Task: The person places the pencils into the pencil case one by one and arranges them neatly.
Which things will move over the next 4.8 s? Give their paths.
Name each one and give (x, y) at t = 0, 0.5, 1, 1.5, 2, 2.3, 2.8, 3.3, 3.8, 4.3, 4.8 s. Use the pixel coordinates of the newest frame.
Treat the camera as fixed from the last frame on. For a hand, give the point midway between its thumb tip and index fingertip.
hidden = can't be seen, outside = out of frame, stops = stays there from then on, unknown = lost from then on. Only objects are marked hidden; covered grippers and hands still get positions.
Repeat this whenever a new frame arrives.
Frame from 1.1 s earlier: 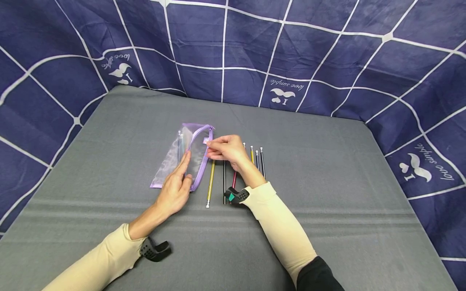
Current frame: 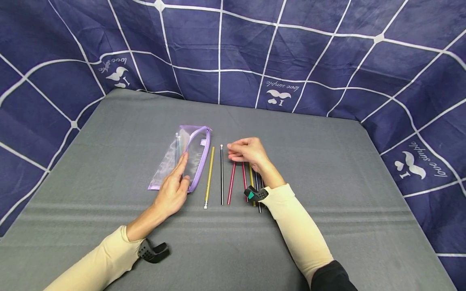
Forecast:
right hand: (225, 147) (234, 147) (247, 148) (256, 148) (257, 156) (257, 159) (257, 160) (257, 161) (259, 159) (262, 157) (264, 155)

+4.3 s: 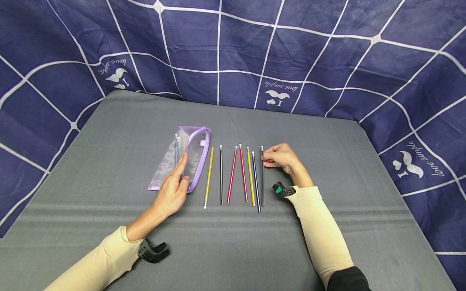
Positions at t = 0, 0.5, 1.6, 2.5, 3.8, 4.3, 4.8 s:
black pencil: (262, 176) (263, 173) (252, 168) (243, 167) (224, 163) (217, 162) (209, 160)
right hand: (261, 157) (263, 155) (255, 150) (245, 148) (226, 144) (218, 143) (211, 141)

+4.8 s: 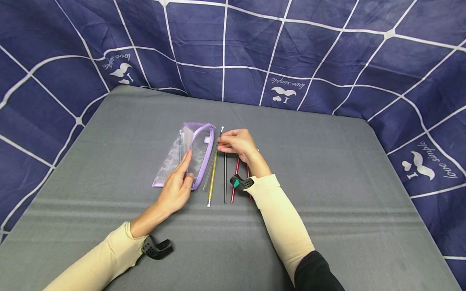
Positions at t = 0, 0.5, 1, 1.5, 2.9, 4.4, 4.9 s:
black pencil: (213, 158) (208, 156) (203, 156) (198, 154) (195, 154) stops
right hand: (215, 139) (212, 137) (205, 138) (200, 139) (203, 137) (234, 139) (240, 142)

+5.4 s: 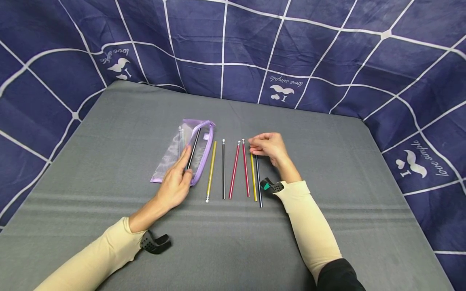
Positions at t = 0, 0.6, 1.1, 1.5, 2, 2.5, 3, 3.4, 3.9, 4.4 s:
dark blue pencil: (258, 177) (258, 177) (258, 177) (258, 177) (258, 177) (260, 176) (262, 174) (262, 169) (252, 163) (242, 160)
right hand: (247, 141) (254, 147) (254, 151) (254, 157) (254, 158) (255, 157) (258, 155) (262, 149) (254, 142) (246, 140)

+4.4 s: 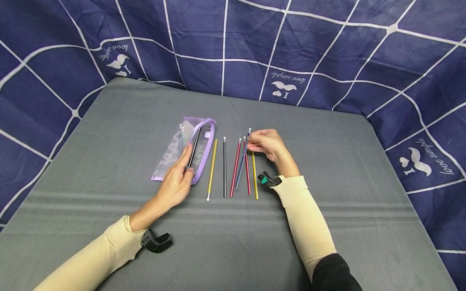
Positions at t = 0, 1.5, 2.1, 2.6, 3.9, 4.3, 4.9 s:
dark blue pencil: (243, 158) (218, 153) (211, 152) (204, 150) (194, 150) stops
right hand: (247, 138) (224, 133) (217, 131) (208, 132) (198, 134) (205, 133) (227, 132)

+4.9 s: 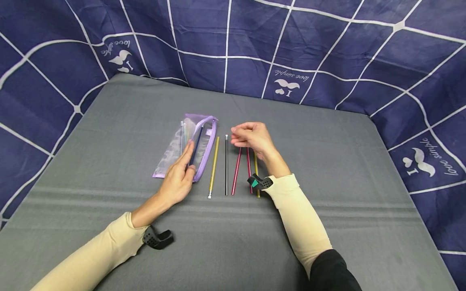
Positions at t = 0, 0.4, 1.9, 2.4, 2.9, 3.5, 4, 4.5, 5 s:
yellow pencil: (256, 167) (256, 167) (256, 167) (257, 168) (258, 167) (259, 164) (257, 160) (250, 157) (238, 156)
right hand: (229, 130) (244, 132) (253, 152) (253, 155) (254, 154) (257, 150) (256, 147) (248, 144) (235, 142)

